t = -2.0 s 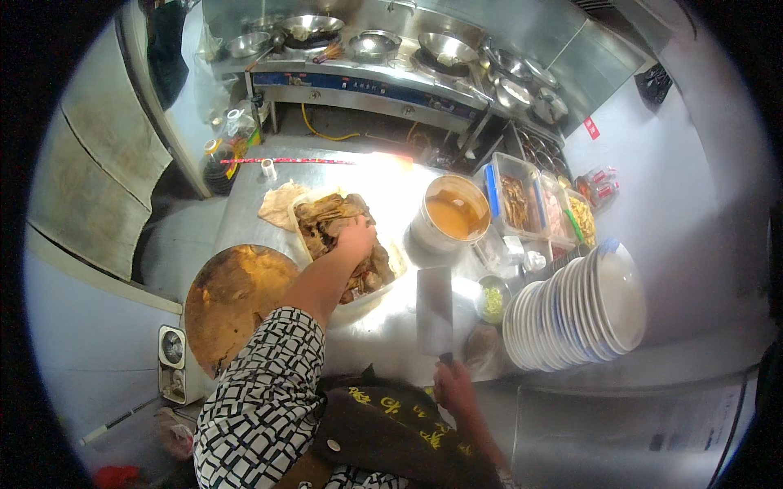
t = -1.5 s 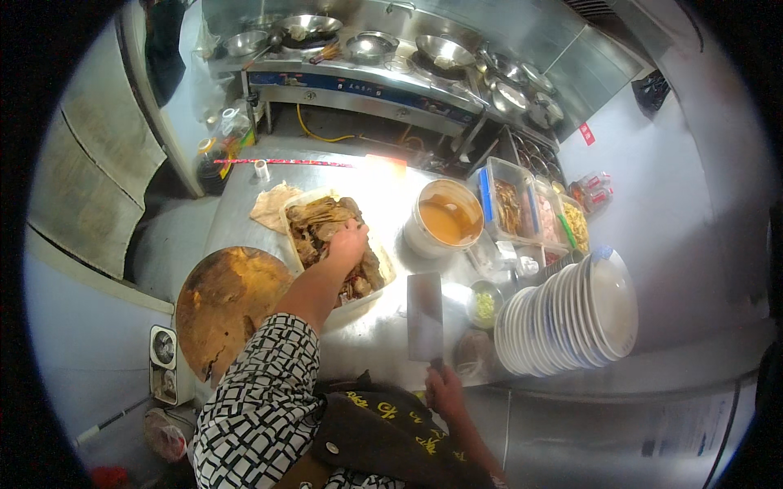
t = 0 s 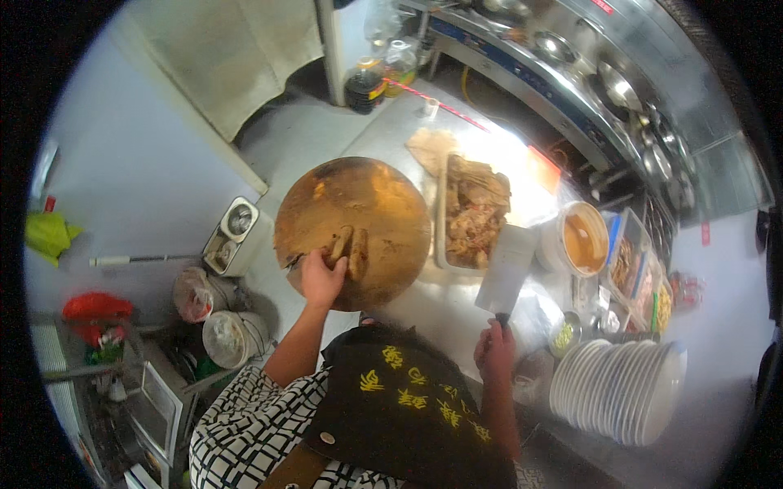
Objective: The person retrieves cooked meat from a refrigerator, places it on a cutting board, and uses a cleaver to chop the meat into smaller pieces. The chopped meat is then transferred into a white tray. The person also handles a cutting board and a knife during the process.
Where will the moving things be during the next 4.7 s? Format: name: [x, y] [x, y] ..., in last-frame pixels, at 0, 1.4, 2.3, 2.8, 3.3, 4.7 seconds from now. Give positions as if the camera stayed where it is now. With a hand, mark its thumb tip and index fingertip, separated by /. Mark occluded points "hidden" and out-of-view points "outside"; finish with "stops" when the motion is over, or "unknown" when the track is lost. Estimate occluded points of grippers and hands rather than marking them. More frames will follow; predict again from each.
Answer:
steel cleaver: [505, 273] [523, 304] [509, 281] [512, 298] [509, 292] [430, 251]
tapered piece of braised duck: hidden hidden hidden [475, 176] [460, 171] [385, 209]
left hand: [341, 259]/[325, 253] [472, 212]/[467, 195] [440, 191]/[439, 171] [461, 171]/[463, 170] [456, 168]/[456, 162] [400, 225]/[394, 220]
right hand: [497, 323]/[490, 323] [499, 352]/[493, 352] [494, 332]/[489, 331] [490, 345]/[486, 344] [491, 343]/[487, 342] [428, 295]/[441, 286]

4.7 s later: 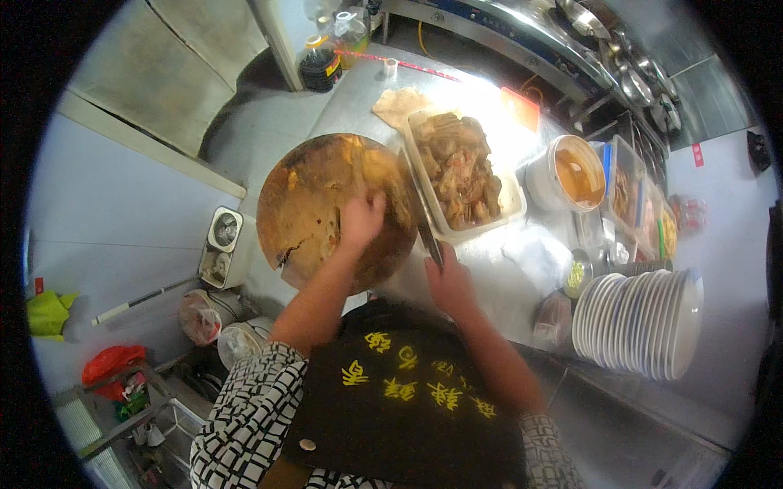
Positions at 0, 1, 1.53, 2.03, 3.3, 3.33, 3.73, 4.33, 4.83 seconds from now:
steel cleaver: [420, 214] [405, 211] [417, 230] [411, 224] [403, 191] [402, 191] [397, 191] [393, 170] [359, 156]
tapered piece of braised duck: [363, 181] [375, 170] hidden hidden [375, 208] [374, 208] [370, 207] [328, 169] [328, 169]
left hand: [382, 195]/[375, 190] [395, 165]/[391, 165] [403, 171]/[389, 163] [398, 167]/[390, 161] [392, 218]/[385, 202] [393, 219]/[385, 203] [386, 217]/[380, 207] [337, 174]/[333, 170] [364, 113]/[350, 115]
right hand: [428, 260]/[439, 247] [412, 241]/[427, 238] [418, 261]/[430, 255] [413, 259]/[424, 252] [408, 239]/[420, 235] [407, 237]/[419, 233] [407, 235]/[419, 231] [400, 220]/[411, 214] [366, 195]/[380, 190]

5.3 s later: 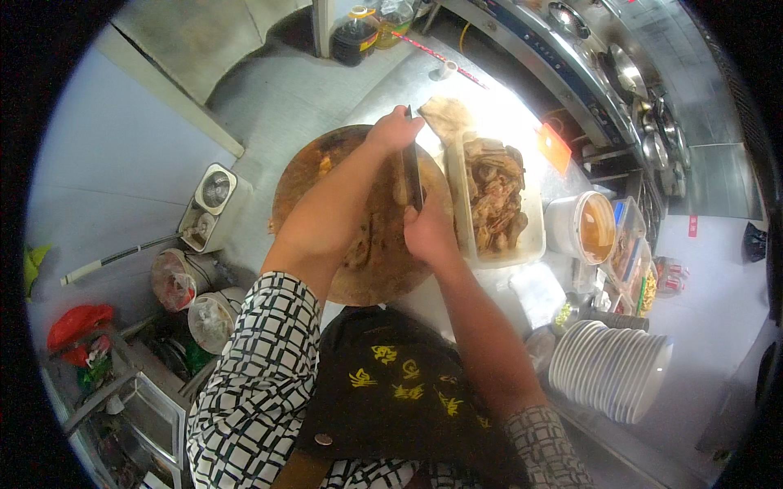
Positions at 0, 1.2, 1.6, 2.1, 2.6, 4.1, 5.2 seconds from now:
steel cleaver: [412, 169] [415, 180] [434, 190] [424, 225] [397, 238] [394, 230] [374, 245]
bunch of long brown cooked meat pieces: [366, 241] [366, 241] [366, 241] [384, 247] stops
left hand: [422, 121]/[403, 112] [424, 136]/[408, 118] [395, 187]/[397, 162] [392, 273]/[385, 237] [371, 182]/[359, 172] [387, 271]/[382, 254] [368, 262]/[365, 252]
right hand: [412, 208]/[428, 202] [406, 224]/[421, 222] [431, 248]/[443, 238] [427, 289]/[437, 276] [418, 295]/[429, 284] [416, 281]/[429, 271] [399, 304]/[412, 293]

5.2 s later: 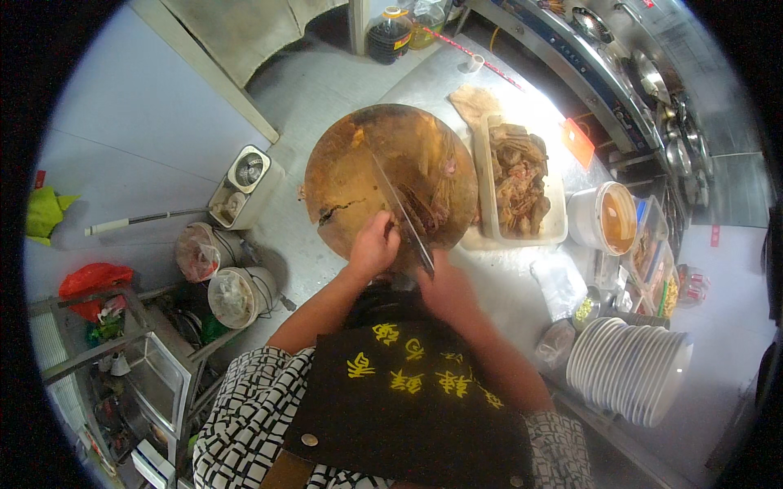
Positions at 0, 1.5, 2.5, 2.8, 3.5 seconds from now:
steel cleaver: [400, 210] [401, 217] [451, 258] [487, 313] hidden
left hand: [393, 231]/[391, 222] [373, 164]/[373, 168] [379, 238]/[371, 214] [405, 234]/[406, 213] [397, 235]/[401, 216]
right hand: [420, 270]/[434, 261] [419, 267]/[434, 258] [463, 317]/[473, 308] [490, 361]/[500, 353] [514, 317]/[527, 309]

